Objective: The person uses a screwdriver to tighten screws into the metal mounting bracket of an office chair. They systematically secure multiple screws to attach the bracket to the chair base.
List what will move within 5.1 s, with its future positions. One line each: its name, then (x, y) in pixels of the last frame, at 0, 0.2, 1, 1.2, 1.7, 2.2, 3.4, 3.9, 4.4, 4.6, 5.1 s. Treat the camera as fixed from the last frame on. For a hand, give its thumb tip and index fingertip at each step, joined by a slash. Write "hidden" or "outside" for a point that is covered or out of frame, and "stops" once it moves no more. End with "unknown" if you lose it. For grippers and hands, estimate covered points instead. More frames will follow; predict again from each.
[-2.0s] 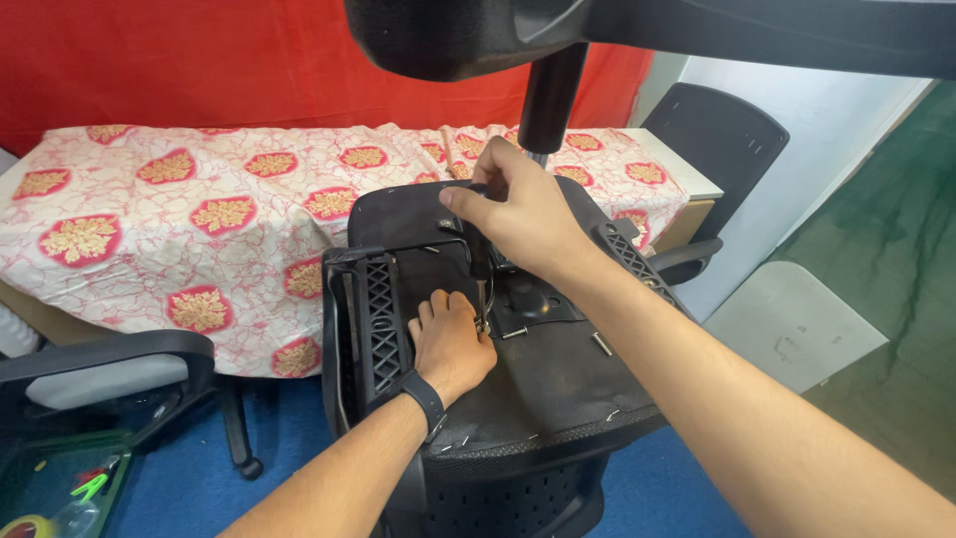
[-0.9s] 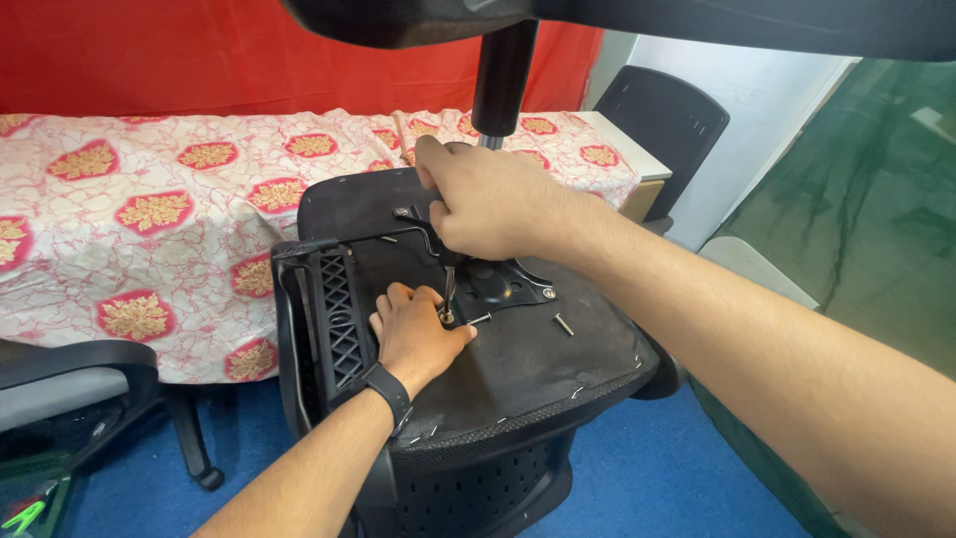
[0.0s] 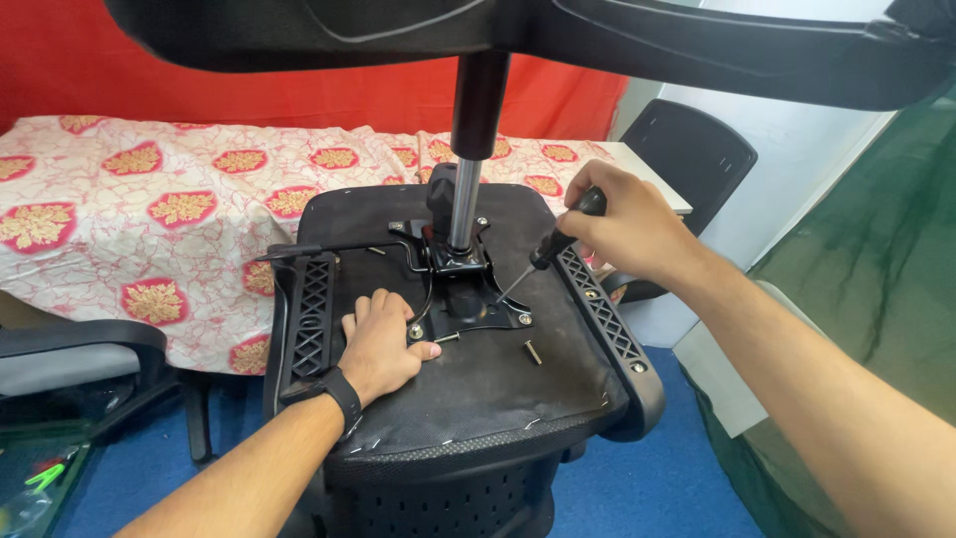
black-handled screwdriver: (550, 248) (562, 249) (453, 268) (441, 269) (430, 267) (417, 271) stops
left hand: (438, 352)/(409, 319) (437, 352)/(410, 319) (429, 340)/(411, 324) (426, 337)/(411, 325) (426, 335)/(408, 325) stops
right hand: (568, 223)/(572, 209) (575, 225)/(580, 212) (456, 258)/(448, 222) (444, 258)/(438, 222) (427, 259)/(421, 221) (400, 224)/(412, 204) (402, 203)/(413, 201) (395, 218)/(405, 210) (387, 220)/(404, 205) (393, 229)/(400, 220) (401, 216)/(410, 203)

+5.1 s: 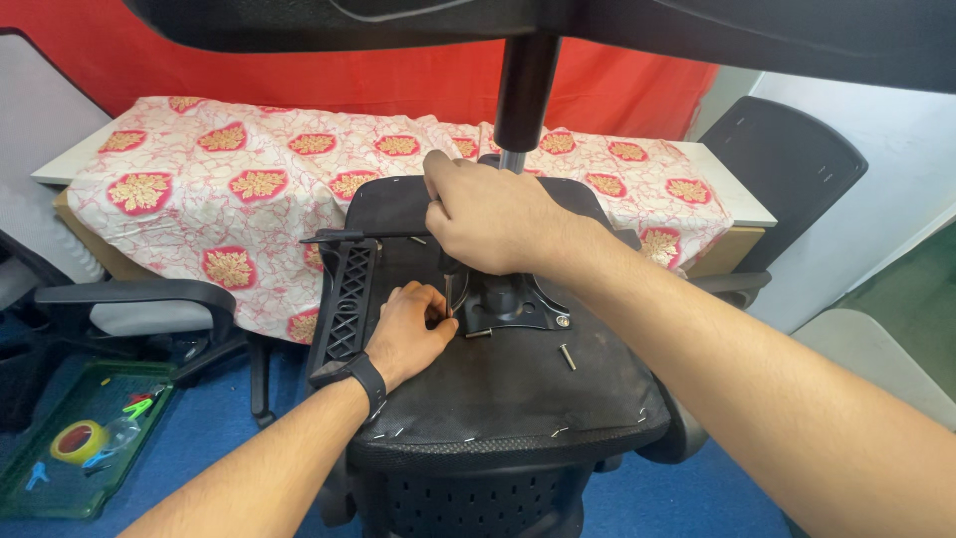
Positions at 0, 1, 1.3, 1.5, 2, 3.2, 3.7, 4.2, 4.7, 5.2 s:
right hand: (436, 208)/(448, 196) (422, 219)/(460, 214) (452, 218)/(461, 202) (434, 220)/(452, 204) (442, 215)/(449, 197) (415, 204)/(424, 204) (432, 205)/(445, 197) stops

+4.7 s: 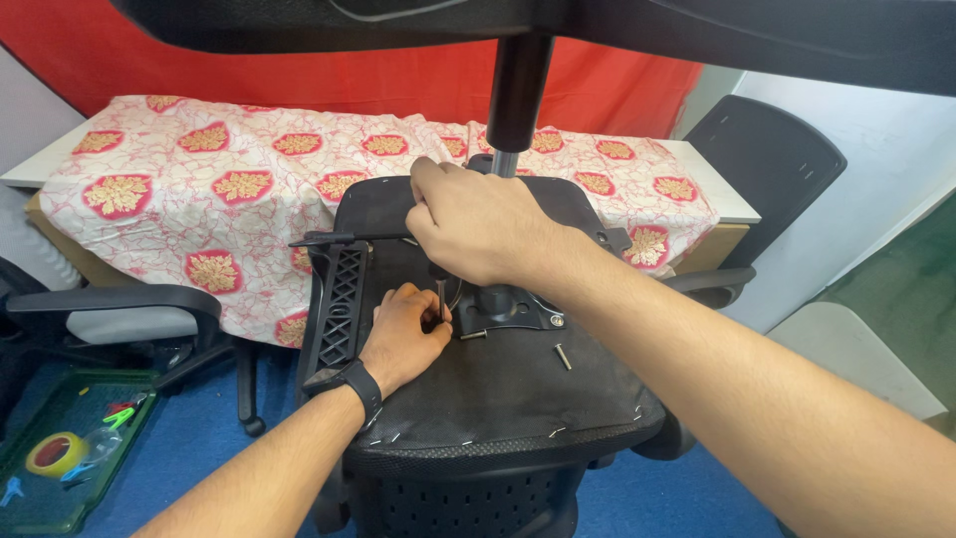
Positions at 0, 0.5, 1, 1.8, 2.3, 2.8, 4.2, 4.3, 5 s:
black-handled screwdriver: (438, 272) (439, 273) (435, 272) (448, 256) (441, 252) (435, 252) (427, 258) stops
right hand: (417, 205)/(431, 203) (421, 204)/(437, 200) (399, 214)/(434, 219) (439, 160)/(434, 193) (427, 176)/(426, 193) (429, 185)/(416, 197) (429, 188)/(407, 205) (409, 195)/(401, 211) (404, 201)/(406, 208)

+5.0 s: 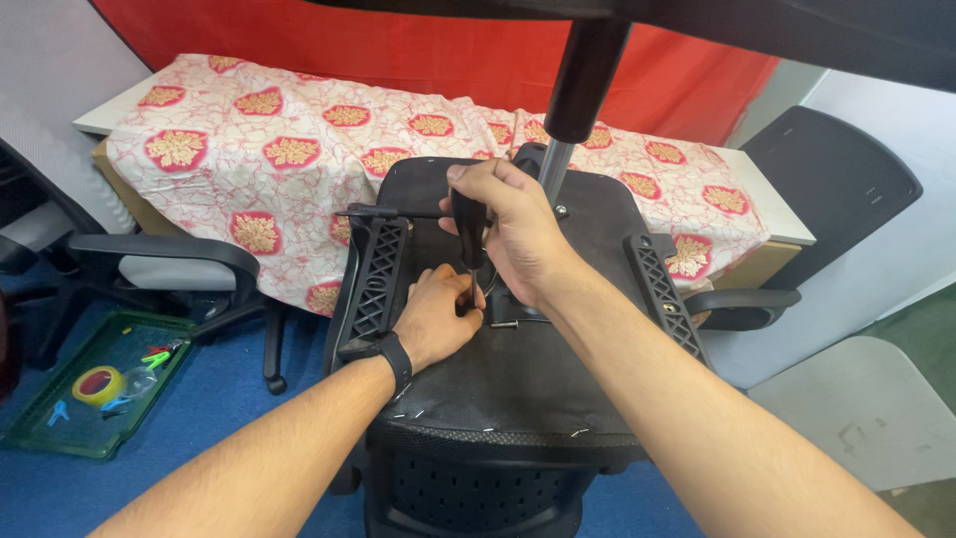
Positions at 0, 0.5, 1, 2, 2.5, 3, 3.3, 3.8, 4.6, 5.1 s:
black-handled screwdriver: (471, 239) (505, 226) (490, 234) (477, 273) (486, 256) (473, 281) (473, 287) (470, 265) (479, 271) (474, 275)
right hand: (460, 174)/(461, 182) (527, 154)/(488, 169) (491, 158)/(487, 171) (456, 204)/(489, 189) (468, 199)/(502, 197) (438, 216)/(461, 200) (438, 198)/(468, 187) (440, 199)/(482, 200) (465, 201)/(479, 176) (453, 199)/(476, 189)

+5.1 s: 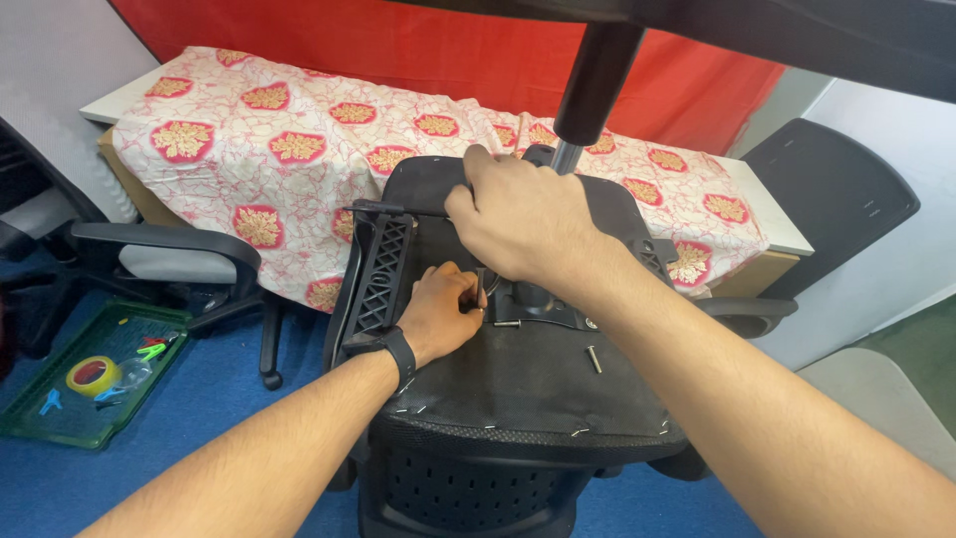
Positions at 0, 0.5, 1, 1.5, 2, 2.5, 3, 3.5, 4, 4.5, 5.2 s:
black-handled screwdriver: (480, 272) (498, 253) (488, 247) (475, 247) (491, 231) (478, 227) (461, 246) (473, 251) (476, 253) (487, 253) (495, 279)
left hand: (478, 313)/(479, 311) (460, 303)/(476, 304) (461, 305)/(476, 306) (462, 302)/(471, 305) (460, 305)/(475, 306) (456, 299)/(470, 303) (452, 307)/(469, 291) (455, 303)/(469, 292) (463, 304)/(467, 303) (469, 308)/(469, 304) (477, 313)/(477, 305)
right hand: (462, 196)/(484, 187) (470, 205)/(513, 199) (459, 214)/(502, 185) (453, 173)/(436, 178) (510, 159)/(472, 172) (467, 159)/(489, 170) (454, 196)/(456, 185) (466, 181)/(507, 194) (471, 207)/(503, 201) (477, 189)/(513, 177) (487, 196)/(502, 179)

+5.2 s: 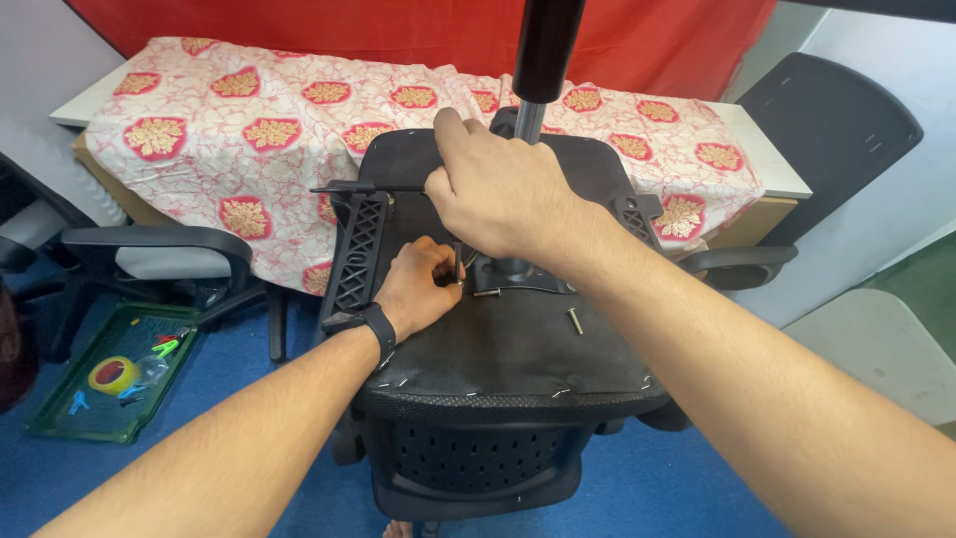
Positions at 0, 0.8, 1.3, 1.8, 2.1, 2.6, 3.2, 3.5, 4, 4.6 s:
black-handled screwdriver: (459, 251) (444, 212) (415, 184) (417, 211) (417, 212) (416, 206) (424, 218) (425, 204) (428, 187) (423, 190)
left hand: (457, 286)/(457, 279) (449, 284)/(450, 277) (452, 260)/(434, 268) (448, 263)/(444, 261) (449, 263)/(447, 259) (446, 264)/(447, 261) (447, 268)/(447, 265) (446, 266)/(447, 263) (449, 259)/(450, 254) (448, 255)/(442, 250)
right hand: (441, 167)/(458, 148) (423, 139)/(415, 143) (422, 117)/(401, 136) (412, 133)/(430, 127) (411, 152)/(429, 121) (406, 143)/(419, 132) (406, 149)/(421, 137) (390, 162)/(430, 149) (400, 142)/(434, 127) (414, 146)/(439, 144)

